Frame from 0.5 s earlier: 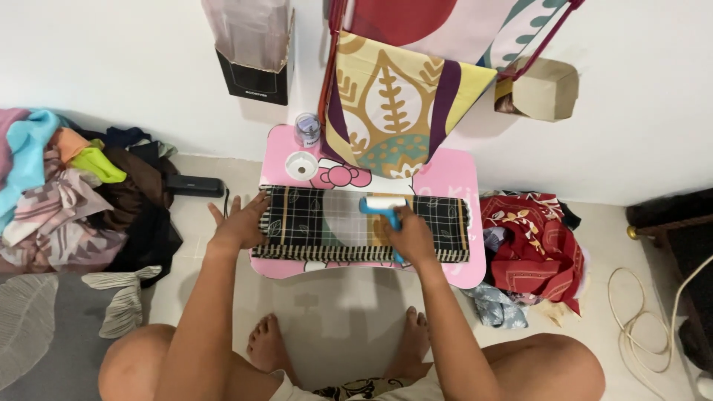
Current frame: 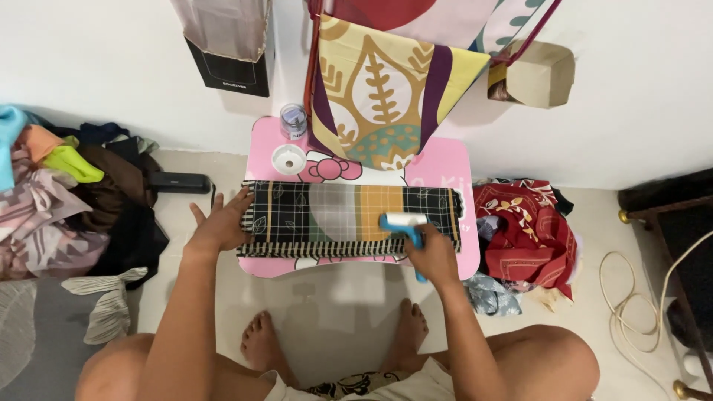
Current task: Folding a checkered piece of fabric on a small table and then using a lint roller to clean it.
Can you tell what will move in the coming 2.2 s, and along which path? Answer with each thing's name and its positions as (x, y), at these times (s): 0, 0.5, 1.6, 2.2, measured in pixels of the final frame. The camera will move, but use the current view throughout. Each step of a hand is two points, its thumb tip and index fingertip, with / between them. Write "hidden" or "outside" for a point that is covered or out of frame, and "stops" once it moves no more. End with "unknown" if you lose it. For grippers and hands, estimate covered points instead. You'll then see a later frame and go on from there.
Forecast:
blue-handled lint roller: (405, 228) (419, 247) (442, 203) (454, 230)
right hand: (408, 244)/(416, 232) (426, 263)/(431, 251) (449, 217)/(452, 206) (459, 246)/(464, 236)

